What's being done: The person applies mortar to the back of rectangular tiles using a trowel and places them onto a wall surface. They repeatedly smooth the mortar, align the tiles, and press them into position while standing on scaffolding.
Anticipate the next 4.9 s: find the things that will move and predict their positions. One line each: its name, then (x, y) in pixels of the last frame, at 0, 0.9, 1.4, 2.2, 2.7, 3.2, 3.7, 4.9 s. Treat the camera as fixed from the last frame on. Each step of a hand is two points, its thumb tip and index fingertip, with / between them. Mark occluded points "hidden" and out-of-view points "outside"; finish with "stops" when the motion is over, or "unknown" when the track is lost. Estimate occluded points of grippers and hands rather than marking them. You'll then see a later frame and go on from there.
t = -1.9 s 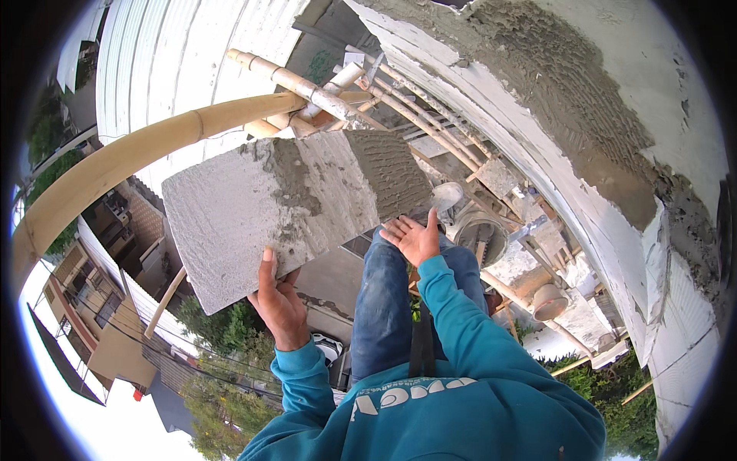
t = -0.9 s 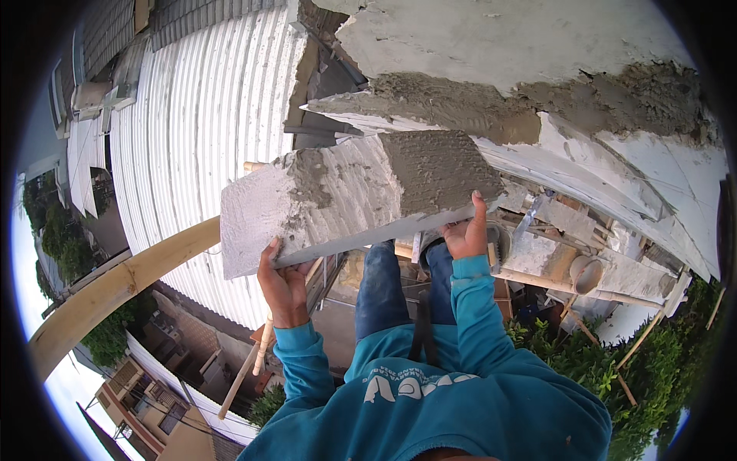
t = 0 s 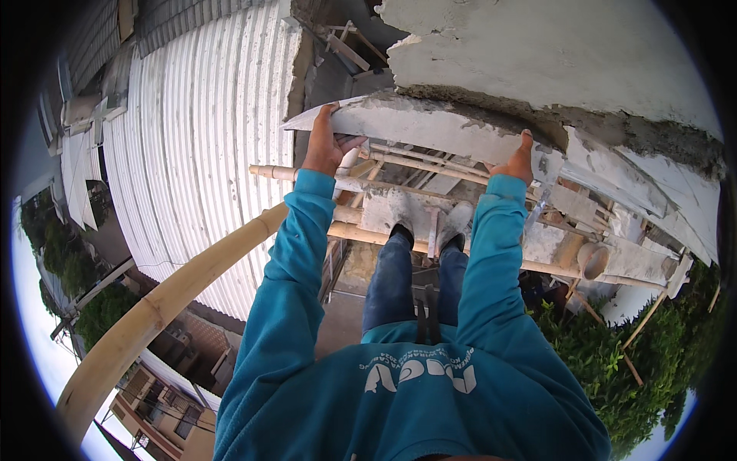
grey rectangular concrete tile: (428, 127) (432, 109) (432, 106) (433, 132) (434, 127) (432, 126) (436, 109) (441, 102)
left hand: (332, 105)/(343, 108) (346, 96)/(352, 103) (400, 95)/(403, 96) (394, 127)/(404, 123) (398, 117)/(406, 116) (398, 122)/(408, 120) (404, 93)/(407, 96) (406, 85)/(412, 96)
right hand: (525, 129)/(515, 161) (528, 124)/(521, 149) (525, 122)/(513, 130) (515, 166)/(517, 167) (519, 158)/(517, 162) (519, 162)/(520, 165) (520, 138)/(521, 150) (522, 124)/(519, 135)

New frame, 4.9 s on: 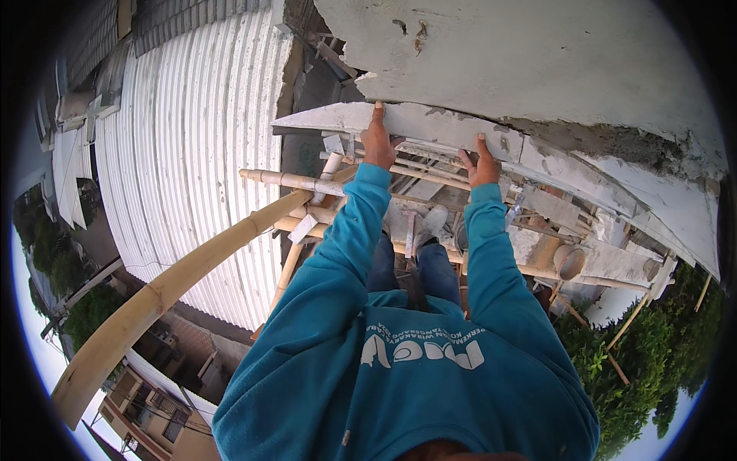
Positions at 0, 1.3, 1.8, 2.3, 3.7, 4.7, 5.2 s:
grey rectangular concrete tile: (409, 120) (399, 120) (400, 122) (407, 119) (390, 155) (368, 248) (364, 255)
left hand: (377, 107)/(384, 115) (356, 122)/(357, 124) (325, 179)/(340, 181) (361, 134)/(375, 114) (323, 146)/(328, 140) (327, 278)/(327, 272) (341, 280)/(343, 277)
right hand: (481, 138)/(481, 147) (456, 130)/(470, 149) (471, 131)/(474, 146) (485, 140)/(487, 146) (490, 163)/(477, 164) (451, 222)/(442, 226) (419, 215)/(422, 224)

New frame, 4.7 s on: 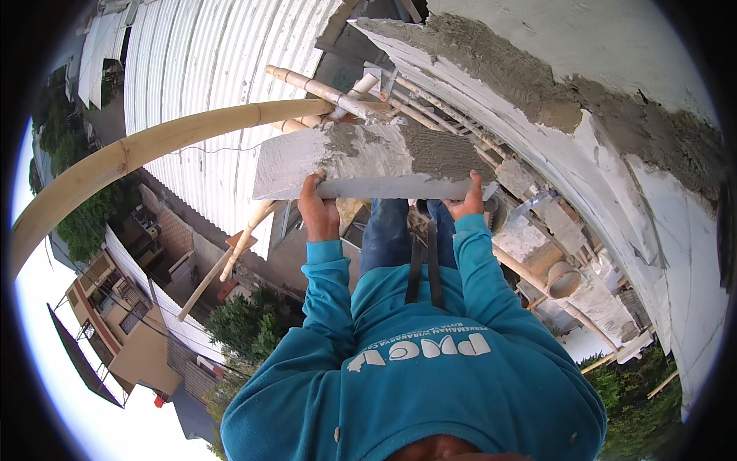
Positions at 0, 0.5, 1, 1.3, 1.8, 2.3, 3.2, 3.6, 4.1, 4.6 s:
grey rectangular concrete tile: (374, 161) (367, 175) (371, 171) (372, 171) (373, 162) (372, 162) (366, 160) (349, 152) stops
pointed trowel with wooden handle: hidden hidden hidden hidden hidden (478, 239) (488, 241) (411, 142) (408, 123) (409, 104)
left hand: (316, 175)/(319, 170) (333, 191)/(336, 189) (345, 179)/(348, 178) (339, 181)/(342, 178) (338, 179)/(341, 177) (337, 181)/(338, 180) (341, 170)/(341, 169) (351, 151)/(343, 158) (358, 150)/(348, 156) (367, 152)/(355, 159)
right hand: (475, 171)/(462, 174) (441, 157)/(439, 170) (433, 149)/(435, 163) (429, 150)/(431, 165) (486, 218)/(500, 220) (474, 244)/(495, 244) (484, 253)/(489, 253) (442, 172)/(447, 160) (440, 151)/(443, 138) (426, 140)/(431, 125)

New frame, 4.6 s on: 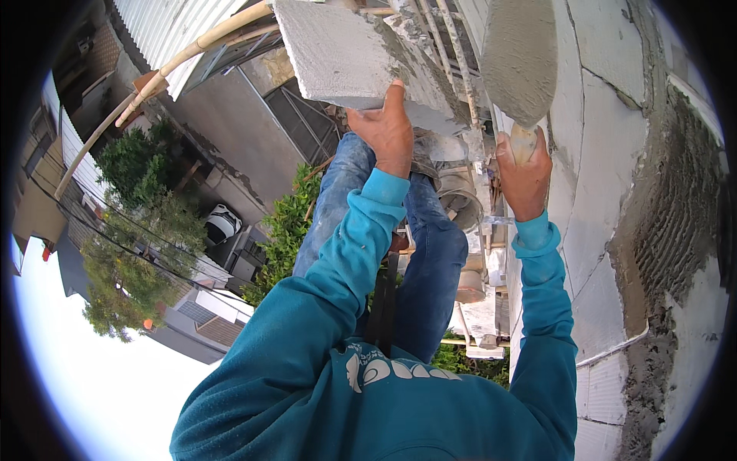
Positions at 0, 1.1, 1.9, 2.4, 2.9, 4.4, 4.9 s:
grey rectangular concrete tile: (371, 63) (378, 78) (361, 90) (396, 110) (365, 107) (359, 117) (361, 109)
pointed trowel with wooden handle: (519, 71) (460, 107) (450, 117) (463, 122) (493, 113) (490, 58) (500, 48)
left hand: (398, 80)/(364, 73) (388, 101)/(359, 96) (362, 157)/(347, 138) (365, 171)/(355, 155) (327, 174)/(320, 156) (318, 180)/(310, 164) (319, 173)/(312, 154)
right hand: (500, 139)/(519, 124) (463, 162)/(479, 155) (434, 126)/(419, 125) (436, 137)/(429, 140) (481, 167)/(489, 160) (489, 108)/(498, 87) (509, 91)/(524, 77)

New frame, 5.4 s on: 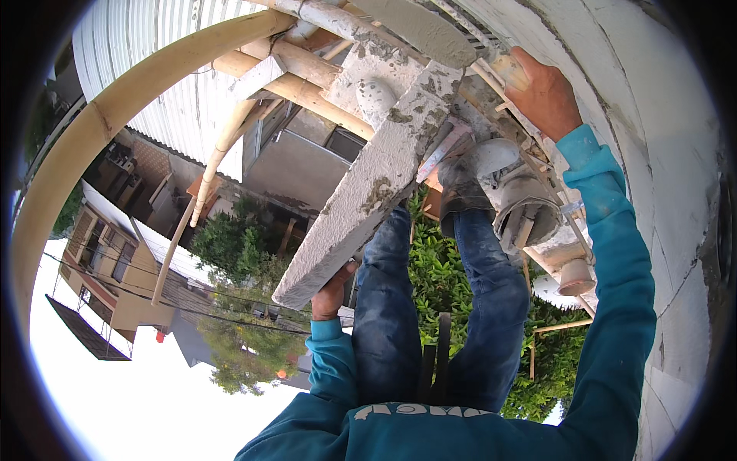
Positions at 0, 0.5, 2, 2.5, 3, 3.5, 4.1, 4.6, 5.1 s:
grey rectangular concrete tile: (371, 179) (357, 186) (353, 175) (353, 188) (342, 182) (349, 160) (361, 153) (378, 134) (344, 150)
pointed trowel with wooden handle: (435, 35) (434, 41) (440, 39) (414, 75) (431, 77) (505, 88) (513, 228) (517, 227) (522, 227)
left hand: (354, 260)/(342, 247) (349, 263)/(337, 248) (344, 259)/(328, 242) (346, 258)/(327, 237) (344, 256)/(329, 240) (339, 244)/(323, 228) (349, 241)/(323, 219) (404, 221)/(341, 193) (409, 296)/(338, 262)
right hand: (509, 85)/(510, 53) (493, 89)/(494, 59) (492, 82)/(492, 47) (492, 87)/(481, 53) (509, 99)/(507, 65) (536, 154)/(551, 131) (506, 264)/(515, 262) (508, 187)/(510, 177) (456, 178)/(418, 157)

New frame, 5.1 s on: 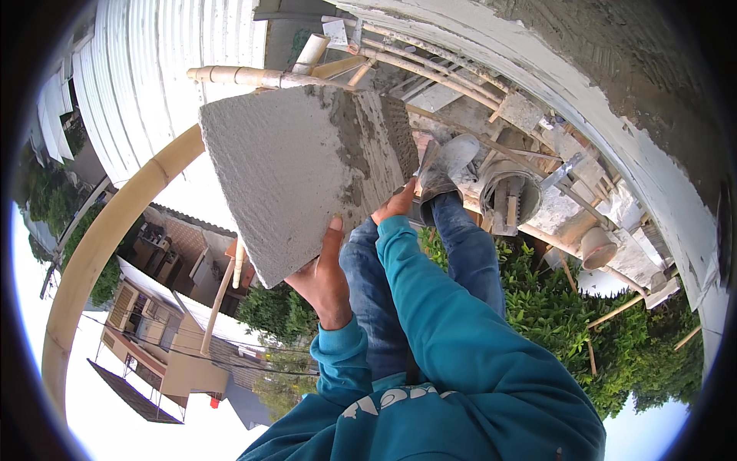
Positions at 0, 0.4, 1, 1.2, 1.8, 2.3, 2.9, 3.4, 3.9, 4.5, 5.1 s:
grey rectangular concrete tile: (313, 171) (298, 233) (333, 230) (339, 143) (357, 6) outside outside outside outside outside outside
left hand: (337, 224)/(299, 216) (285, 339)/(249, 313) (186, 305)/(197, 282) (155, 213)/(173, 193) (137, 48)/(167, 34) unknown
right hand: (416, 177)/(388, 172) (441, 213)/(406, 202) (509, 273)/(477, 235) (531, 247)/(498, 207) (606, 129)/(543, 113) (617, 28)/(584, 72) (612, 175)/(578, 126) (648, 113)/(641, 66) (608, 88)/(586, 56) (621, 138)/(595, 92) (612, 93)/(598, 53)

